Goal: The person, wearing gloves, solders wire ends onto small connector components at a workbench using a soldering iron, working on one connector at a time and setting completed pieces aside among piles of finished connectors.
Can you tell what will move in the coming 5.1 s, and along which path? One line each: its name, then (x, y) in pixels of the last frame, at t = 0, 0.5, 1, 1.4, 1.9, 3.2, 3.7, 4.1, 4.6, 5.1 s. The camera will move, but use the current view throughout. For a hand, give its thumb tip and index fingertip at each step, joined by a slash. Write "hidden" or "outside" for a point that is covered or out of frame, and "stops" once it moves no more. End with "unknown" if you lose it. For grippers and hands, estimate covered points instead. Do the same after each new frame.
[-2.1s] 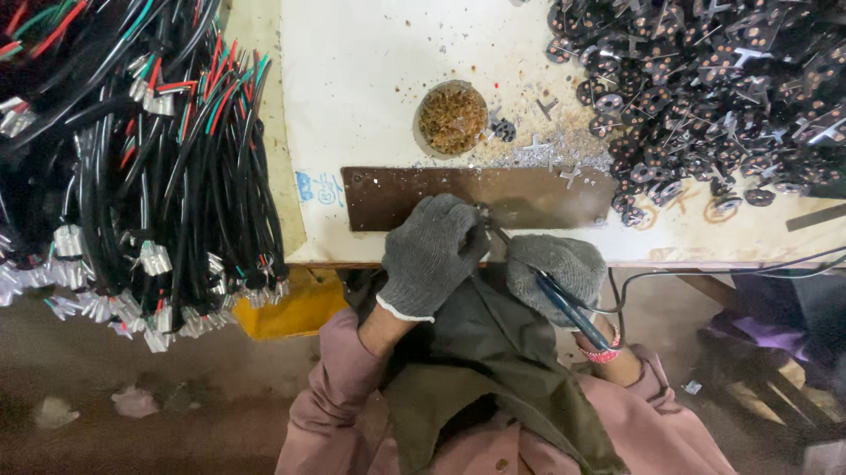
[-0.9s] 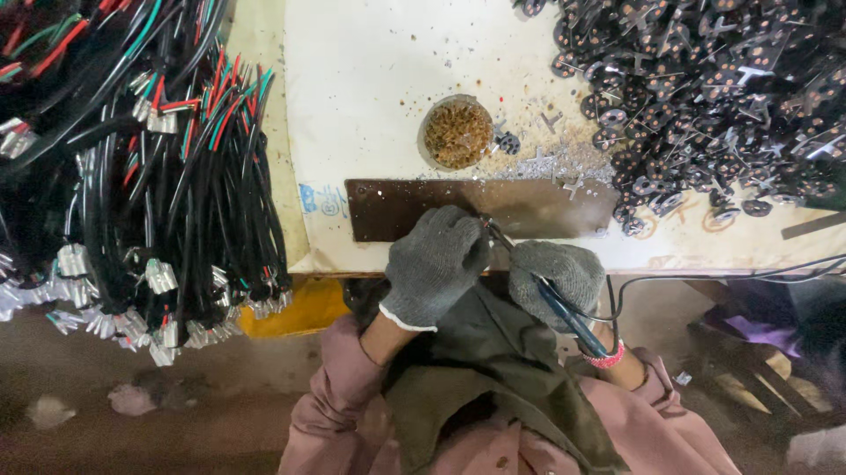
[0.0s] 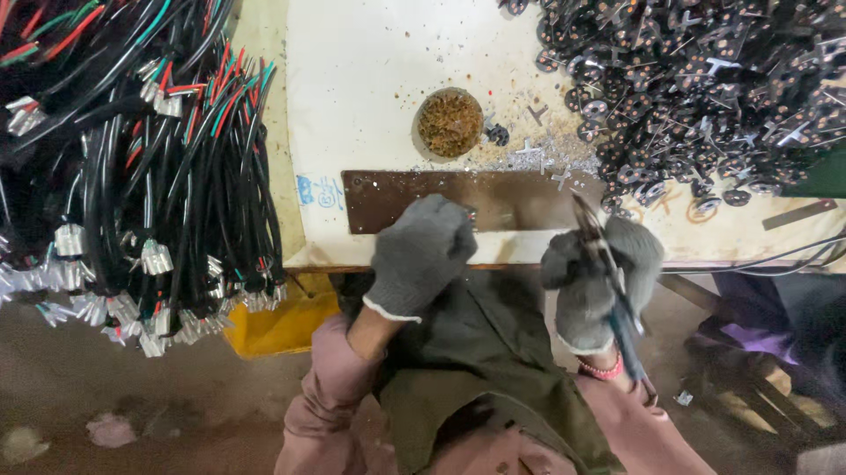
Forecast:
blue-handled soldering iron: (612, 280) (606, 193) (512, 266) (591, 301) (520, 257) (537, 294) (602, 306) (541, 270) (539, 279) (553, 274)
black cable with colored leads: hidden hidden hidden hidden hidden (389, 250) (464, 248) (466, 254) (450, 253) (473, 262)
left hand: (463, 223)/(457, 223) (452, 217)/(452, 215) (460, 224)/(455, 214) (461, 225)/(454, 226) (484, 240)/(480, 225) (479, 284)/(482, 246) (453, 259)/(452, 252) (457, 267)/(456, 254) (447, 265)/(448, 254) (464, 276)/(463, 260)
right hand: (588, 252)/(579, 229) (584, 178)/(587, 152) (522, 250)/(515, 223) (540, 250)/(541, 234) (505, 236)/(507, 221) (520, 233)/(524, 225) (530, 241)/(534, 222) (484, 259)/(511, 228) (477, 266)/(495, 245) (575, 372)/(569, 348)

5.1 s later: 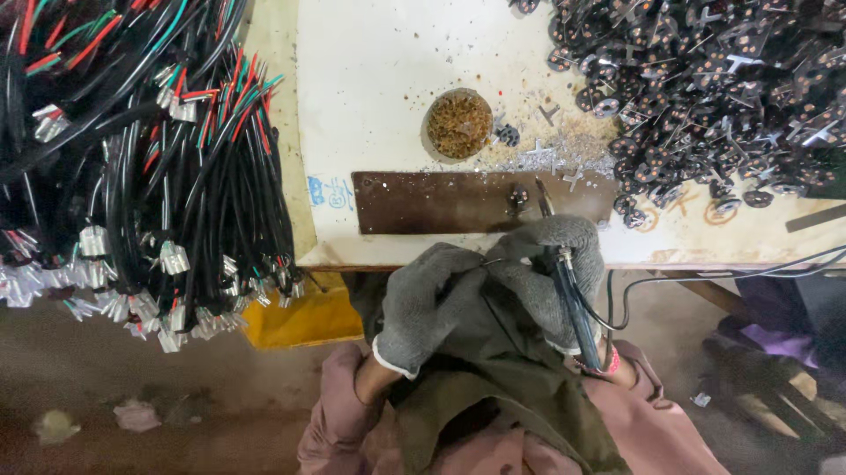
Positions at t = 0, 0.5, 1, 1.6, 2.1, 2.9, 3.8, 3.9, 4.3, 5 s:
blue-handled soldering iron: (566, 274) (579, 255) (549, 248) (556, 292) (547, 291) (551, 289) (553, 286) (554, 285) (559, 281) (556, 260)
round black connector: (517, 199) (517, 199) (505, 202) (491, 208) (491, 208) (491, 208) (491, 208) (491, 208) (491, 208) (480, 215)
black cable with colored leads: (484, 263) (427, 191) (454, 218) (479, 218) hidden hidden hidden hidden hidden (470, 227)
left hand: (474, 277)/(473, 261) (435, 201)/(419, 197) (453, 222)/(443, 213) (479, 231)/(474, 222) (488, 237)/(484, 211) (487, 235)/(483, 213) (486, 238)/(482, 217) (485, 235)/(482, 216) (488, 224)/(481, 213) (476, 232)/(473, 224)
right hand: (586, 374)/(581, 349) (525, 220)/(569, 203) (505, 226)/(524, 211) (526, 270)/(530, 256) (517, 272)/(523, 261) (521, 267)/(524, 253) (527, 259)/(529, 242) (526, 260)/(529, 244) (531, 264)/(538, 248) (533, 233)/(538, 218)

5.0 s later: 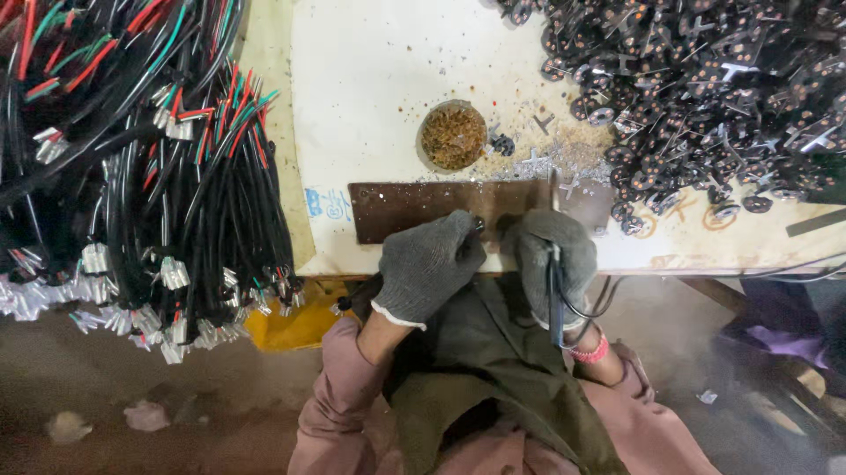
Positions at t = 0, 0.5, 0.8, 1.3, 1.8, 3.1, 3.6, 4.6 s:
blue-handled soldering iron: (555, 267) (506, 289) (555, 281) (539, 281) (557, 280) (527, 268) (526, 263) (542, 299)
black cable with colored leads: (468, 235) (459, 236) (463, 241) (466, 250) (483, 245) (475, 248) (478, 230) (472, 230)
left hand: (475, 240)/(471, 232) (474, 227)/(460, 226) (475, 229)/(461, 231) (463, 263)/(465, 239) (480, 257)/(480, 252) (468, 253)/(467, 238) (469, 237)/(465, 222) (469, 238)/(466, 221)
right hand: (531, 240)/(537, 225) (496, 272)/(487, 254) (502, 258)/(526, 246) (495, 263)/(509, 250) (512, 245)/(546, 234) (491, 250)/(496, 232) (487, 245)/(505, 226) (507, 282)/(511, 265)

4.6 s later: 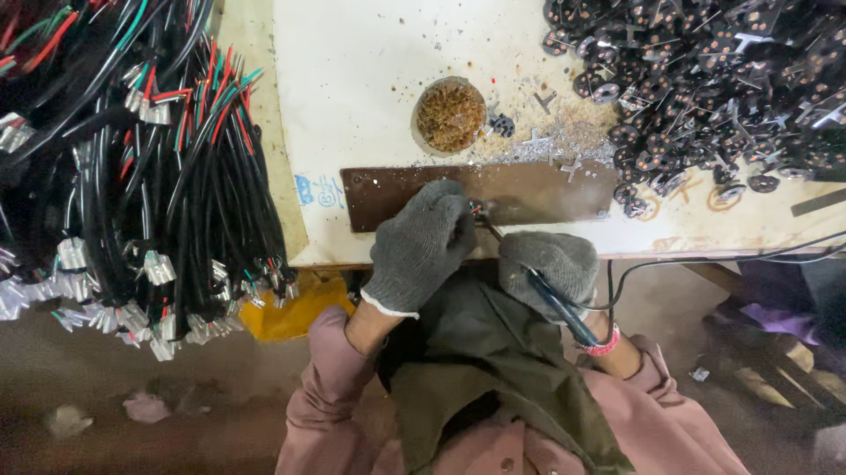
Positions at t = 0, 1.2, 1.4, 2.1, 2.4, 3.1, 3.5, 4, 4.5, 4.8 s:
blue-handled soldering iron: (542, 284) (543, 286) (537, 284) (533, 287) (542, 284) (607, 143) (567, 242) (545, 219) (554, 232) (536, 256)
round black connector: (477, 208) (478, 208) (475, 209) (477, 208) (475, 205) (442, 199) stops
left hand: (467, 223)/(464, 205) (472, 227)/(469, 207) (471, 231)/(468, 208) (471, 226)/(468, 208) (469, 224)/(465, 207) (431, 203)/(431, 203) stops
right hand: (506, 267)/(511, 250) (509, 264)/(511, 251) (510, 254)/(514, 249) (505, 261)/(505, 251) (520, 275)/(524, 262) (572, 150)/(595, 136) (548, 186)/(566, 174) (528, 194)/(531, 170) (515, 202)/(532, 175) (526, 219)/(516, 194)

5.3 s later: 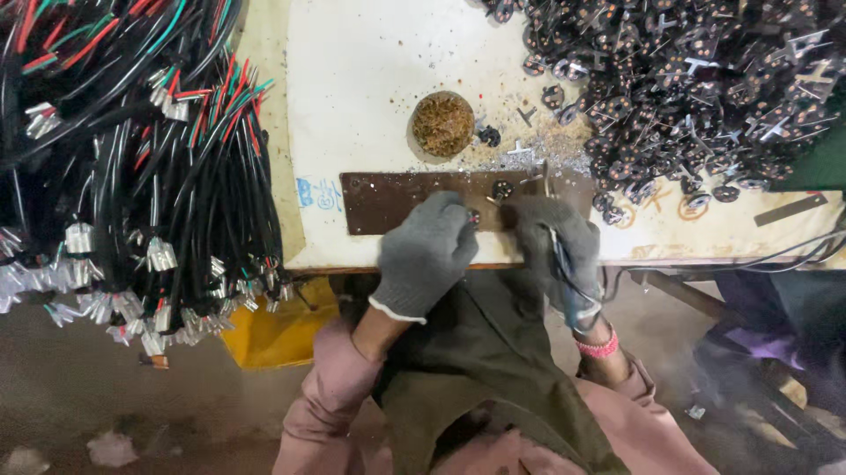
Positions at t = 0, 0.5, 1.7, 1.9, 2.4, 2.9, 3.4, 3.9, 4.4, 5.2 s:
blue-handled soldering iron: (556, 248) (512, 251) (565, 231) (571, 270) (541, 273) (539, 273) (537, 283) (543, 281) (526, 295) (559, 256)
black cable with colored leads: hidden hidden (183, 142) (135, 281) (472, 259) (472, 256) (466, 260) (465, 261) (455, 253) (427, 200)
left hand: (465, 226)/(461, 220) (464, 249)/(461, 222) (176, 219)/(161, 201) (305, 293)/(298, 250) (456, 279)/(453, 263) (457, 274)/(455, 258) (450, 277)/(447, 259) (452, 274)/(446, 261) (447, 265)/(445, 251) (429, 213)/(418, 208)
right hand: (552, 239)/(550, 233) (487, 237)/(505, 217) (541, 210)/(550, 194) (518, 234)/(524, 220) (499, 251)/(508, 240) (478, 265)/(493, 244) (473, 274)/(493, 251) (470, 270)/(479, 250) (465, 285)/(478, 251) (496, 241)/(534, 223)

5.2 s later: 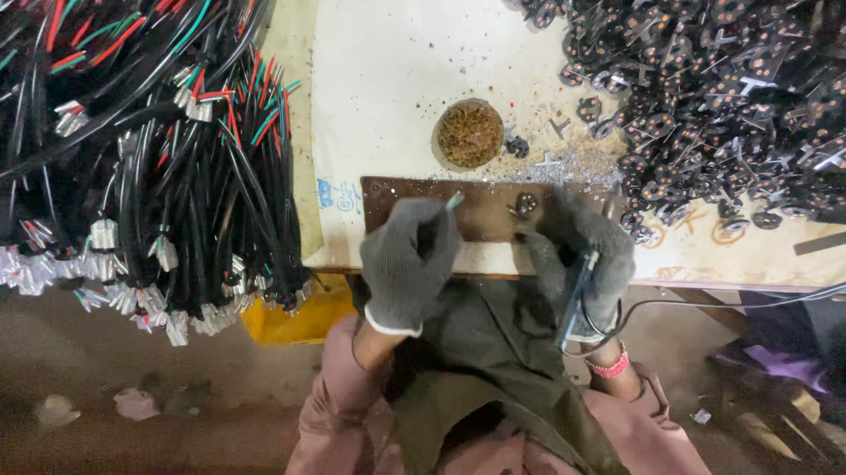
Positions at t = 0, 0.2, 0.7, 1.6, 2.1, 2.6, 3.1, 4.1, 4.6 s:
blue-handled soldering iron: (583, 272) (555, 265) (560, 277) (551, 302) (551, 298) (547, 302) (557, 287) (541, 306) (556, 285)
round black connector: (525, 203) (521, 208) (490, 217) (491, 216) (491, 216) (491, 216) (491, 216) (483, 217) (484, 225)
black cable with colored leads: (451, 206) (453, 168) (475, 227) hidden hidden hidden hidden (470, 241) (482, 250)
left hand: (451, 219)/(441, 214) (463, 171)/(452, 170) (477, 239)/(470, 230) (489, 236)/(483, 227) (484, 236)/(477, 232) (485, 246)/(487, 223) (489, 239)/(485, 225) (484, 239)/(471, 234) (475, 263)/(479, 241)
right hand: (518, 250)/(560, 236) (518, 228)/(549, 212) (500, 269)/(526, 228) (515, 282)/(523, 259) (515, 280)/(521, 260) (519, 281)/(522, 270) (517, 271)/(529, 251) (501, 280)/(521, 265) (510, 263)/(536, 243)

